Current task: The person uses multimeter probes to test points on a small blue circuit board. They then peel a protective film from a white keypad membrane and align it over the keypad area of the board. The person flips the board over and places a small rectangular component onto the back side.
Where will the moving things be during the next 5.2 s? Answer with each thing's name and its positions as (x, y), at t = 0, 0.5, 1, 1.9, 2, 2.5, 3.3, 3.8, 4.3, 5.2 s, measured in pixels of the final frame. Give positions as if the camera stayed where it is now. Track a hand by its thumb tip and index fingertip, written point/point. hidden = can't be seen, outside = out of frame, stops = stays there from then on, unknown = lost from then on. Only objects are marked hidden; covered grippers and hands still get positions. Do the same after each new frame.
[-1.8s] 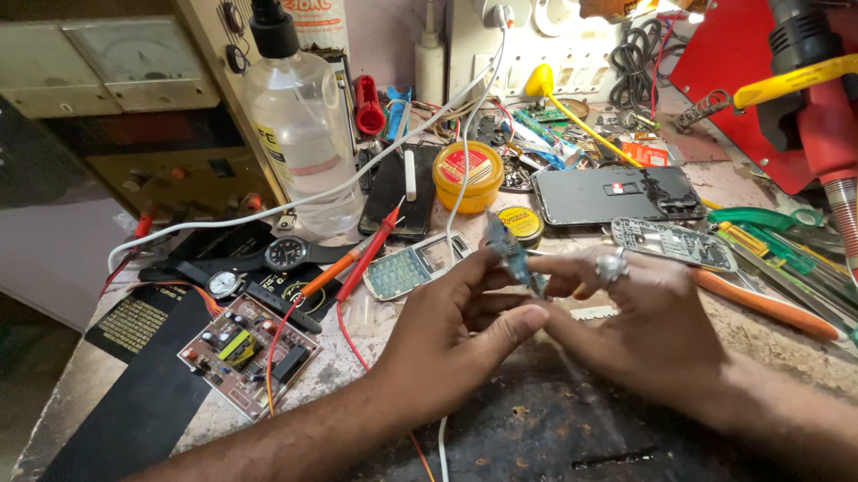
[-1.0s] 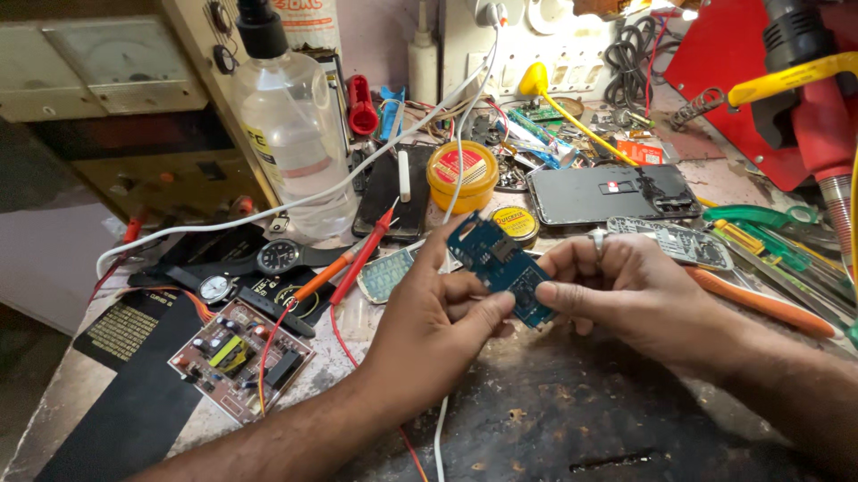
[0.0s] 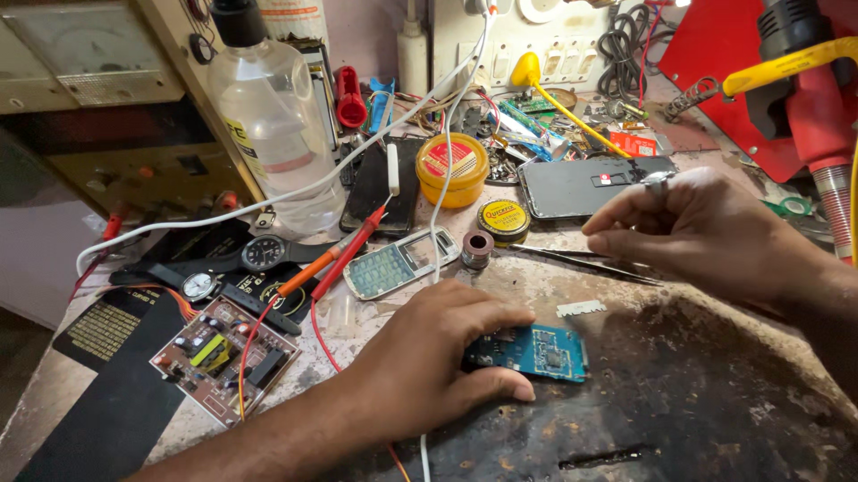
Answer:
small blue circuit board: (526, 351) (521, 343) (513, 338) (513, 338) (513, 338) (515, 334) (519, 314) (524, 317) (536, 348) (536, 348)
left hand: (528, 401)/(527, 317) (521, 374)/(519, 310) (357, 165)/(371, 142) (325, 245)/(322, 216) (371, 235)/(352, 211) (488, 370)/(484, 308) (481, 343)/(502, 290) (496, 351)/(502, 288) (497, 328)/(488, 284) (485, 324)/(474, 265)
right hand: (605, 246)/(605, 241) (577, 309)/(585, 296) (585, 238)/(589, 226) (653, 164)/(652, 157) (645, 171)/(644, 160) (554, 377)/(538, 308) (543, 327)/(542, 321) (574, 262)/(559, 215) (655, 212)/(659, 202) (612, 235)/(623, 223)

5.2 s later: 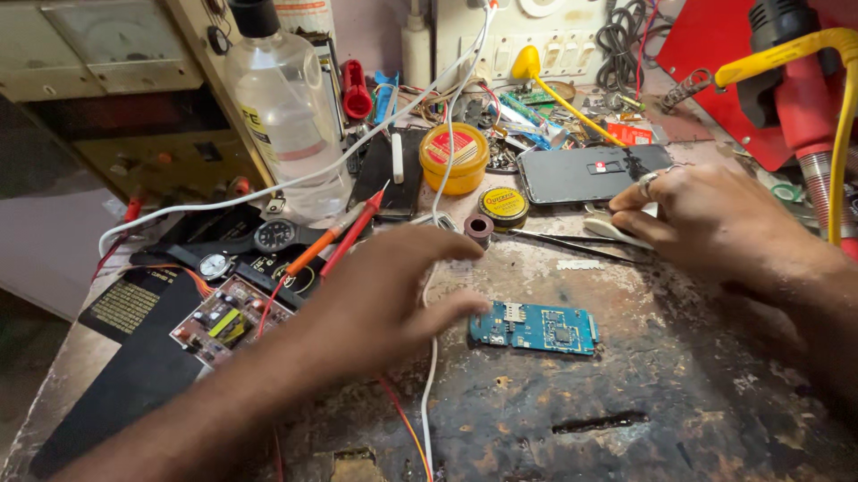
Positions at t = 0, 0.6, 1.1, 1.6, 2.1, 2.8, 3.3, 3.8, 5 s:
small blue circuit board: (534, 328) (522, 310) (514, 300) (515, 301) (515, 301) (507, 297) stops
small rectangular metal shield: hidden hidden (606, 281) (606, 279) (594, 278) (576, 277) (546, 288) (549, 288) (531, 294)
left hand: (486, 306)/(476, 250) (495, 338)/(501, 253) (488, 331)/(492, 240) (488, 335)/(496, 237) (488, 332)/(497, 234) (486, 328)/(484, 227) (532, 303)/(534, 257) (524, 310)/(502, 228) (503, 330)/(510, 259)
right hand: (611, 224)/(622, 213) (621, 215)/(612, 211) (609, 303)/(590, 275) (603, 297)/(583, 275) (602, 272)/(598, 257) (594, 296)/(562, 272) (569, 310)/(551, 265) (565, 313)/(552, 283) (553, 324)/(540, 292)

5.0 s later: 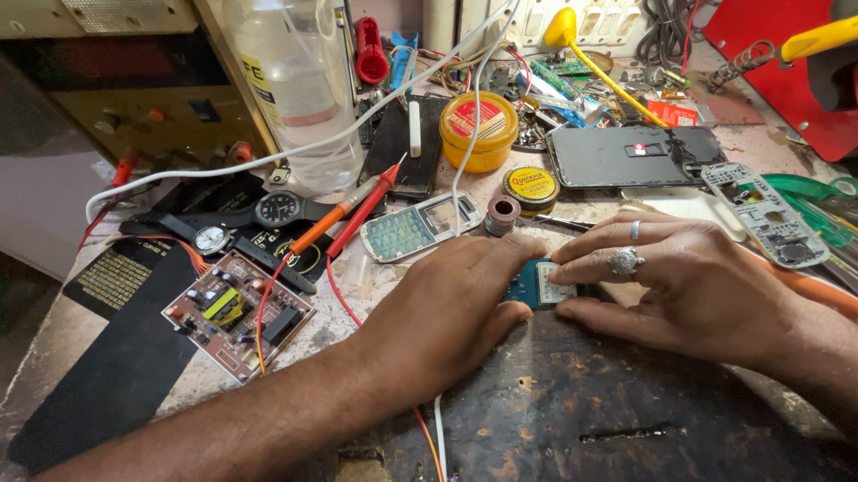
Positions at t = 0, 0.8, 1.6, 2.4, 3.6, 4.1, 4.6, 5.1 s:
small blue circuit board: (526, 284) (531, 282) (530, 277) (533, 276) (567, 194) (554, 226) (557, 233) (551, 207)
small rectangular metal shield: (554, 283) (552, 285) (550, 283) (553, 284) (566, 233) (547, 259) (544, 251) (541, 242)
left hand: (522, 320)/(535, 244) (520, 321)/(546, 276) (520, 319)/(544, 281) (508, 316)/(540, 280) (569, 277)/(534, 220) (536, 269)/(538, 259) (530, 265)/(526, 260) (529, 259)/(528, 253)
right hand: (576, 315)/(564, 281) (576, 319)/(560, 287) (576, 320)/(559, 289) (585, 299)/(563, 259) (599, 230)/(586, 216) (564, 264)/(562, 262) (559, 271)/(549, 262) (565, 244)/(559, 244)

